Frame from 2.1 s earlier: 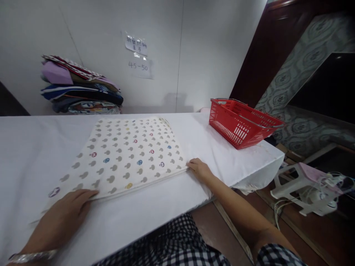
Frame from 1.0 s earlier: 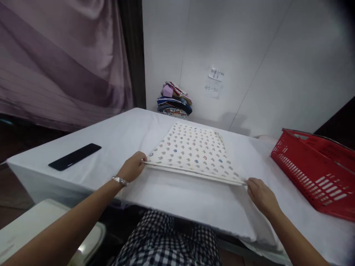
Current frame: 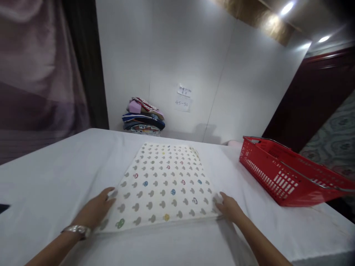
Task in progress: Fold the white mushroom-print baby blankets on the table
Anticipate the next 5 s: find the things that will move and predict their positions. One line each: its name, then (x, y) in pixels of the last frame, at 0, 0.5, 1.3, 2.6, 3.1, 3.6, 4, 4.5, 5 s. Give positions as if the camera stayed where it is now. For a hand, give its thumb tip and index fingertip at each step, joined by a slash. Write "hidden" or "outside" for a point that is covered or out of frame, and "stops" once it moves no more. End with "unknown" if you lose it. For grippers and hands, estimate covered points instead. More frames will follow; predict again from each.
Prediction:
white mushroom-print baby blanket: (166, 177) (161, 176) (161, 180) (148, 188) (150, 158) (176, 124) (170, 160) (170, 172) (171, 173)
left hand: (112, 195)/(113, 189) (151, 214)/(156, 206) (207, 225)/(208, 218) unknown
right hand: (219, 204)/(221, 193) (212, 217)/(212, 204) (211, 214)/(210, 201) (198, 173)/(194, 172) unknown

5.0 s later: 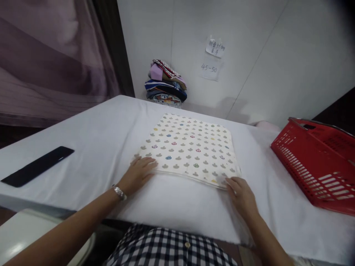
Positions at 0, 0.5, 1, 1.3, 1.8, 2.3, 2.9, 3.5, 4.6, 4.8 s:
left hand: (152, 173)/(157, 166) (177, 171)/(178, 172) (180, 172)/(182, 172) (179, 170)/(181, 172) (180, 176)/(182, 174) (181, 171)/(181, 173) (179, 172)/(180, 173) (177, 173)/(181, 174) (180, 176)/(181, 177) (179, 177)/(183, 175)
right hand: (227, 185)/(223, 180) (196, 177)/(192, 174) (197, 175)/(194, 175) (195, 176)/(191, 172) (197, 177)/(192, 175) (194, 179)/(192, 176) (195, 177)/(192, 174) (195, 177)/(192, 175) (198, 180)/(192, 176) (198, 180)/(192, 176)

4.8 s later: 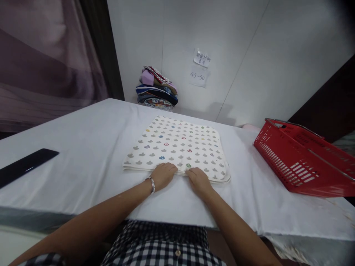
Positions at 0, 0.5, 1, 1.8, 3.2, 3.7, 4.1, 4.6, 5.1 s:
left hand: (172, 174)/(176, 172) (169, 173)/(176, 172) (155, 172)/(161, 171) (115, 169)/(120, 162) (117, 169)/(123, 161) (118, 167)/(118, 168) (123, 164)/(120, 170) (125, 168)/(121, 171) (121, 167)/(120, 165)
right hand: (190, 176)/(185, 173) (183, 175)/(179, 173) (182, 177)/(178, 177) (176, 177)/(170, 174) (173, 178)/(166, 174) (174, 179)/(165, 175) (173, 179)/(165, 174) (173, 179)/(165, 174) (170, 181)/(163, 178)

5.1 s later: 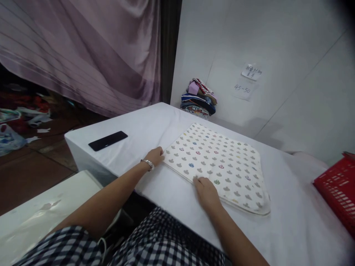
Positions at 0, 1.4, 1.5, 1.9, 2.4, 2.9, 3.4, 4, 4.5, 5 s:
left hand: (162, 158)/(162, 156) (175, 168)/(176, 169) (175, 167)/(176, 169) (176, 167)/(177, 169) (177, 167)/(177, 170) (178, 168)/(176, 170) (178, 168)/(177, 170) (181, 169)/(178, 171) (182, 168)/(180, 170) (179, 169)/(179, 171)
right hand: (199, 186)/(193, 180) (196, 183)/(193, 181) (195, 183)/(193, 181) (195, 181)/(193, 181) (195, 181)/(193, 181) (195, 181)/(193, 181) (197, 180)/(194, 181) (197, 182)/(193, 182) (196, 182)/(193, 182) (194, 182)/(191, 179)

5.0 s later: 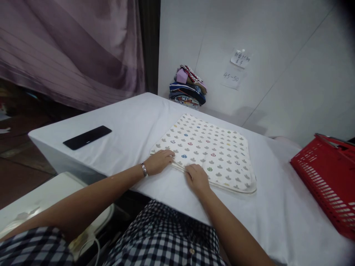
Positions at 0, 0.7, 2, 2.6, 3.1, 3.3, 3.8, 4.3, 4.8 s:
left hand: (171, 161)/(172, 163) (179, 166)/(179, 166) (177, 165)/(182, 165) (171, 164)/(175, 163) (168, 163)/(172, 160) (168, 164)/(173, 160) (175, 164)/(177, 162) (169, 159)/(173, 158) (167, 158)/(172, 157)
right hand: (187, 172)/(185, 169) (190, 171)/(185, 168) (195, 174)/(189, 171) (191, 176)/(188, 173) (194, 175)/(188, 171) stops

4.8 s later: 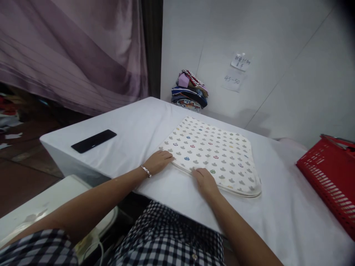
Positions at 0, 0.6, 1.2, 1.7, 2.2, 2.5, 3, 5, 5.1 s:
white mushroom-print baby blanket: (211, 151) (211, 151) (210, 152) (210, 153) (210, 152) (210, 153) (211, 152) (206, 143) (206, 143)
left hand: (170, 160)/(174, 159) (169, 162)/(174, 162) (163, 162)/(168, 162) (162, 159)/(168, 160) (157, 160)/(166, 160) (156, 160)/(166, 155) (157, 160)/(166, 158) unknown
right hand: (198, 175)/(191, 171) (195, 178)/(190, 175) (196, 177)/(189, 174) (201, 181)/(191, 173) (196, 178)/(188, 172) (189, 174)/(183, 168) (183, 172)/(176, 166) (252, 191)/(246, 190) (251, 191)/(246, 191)

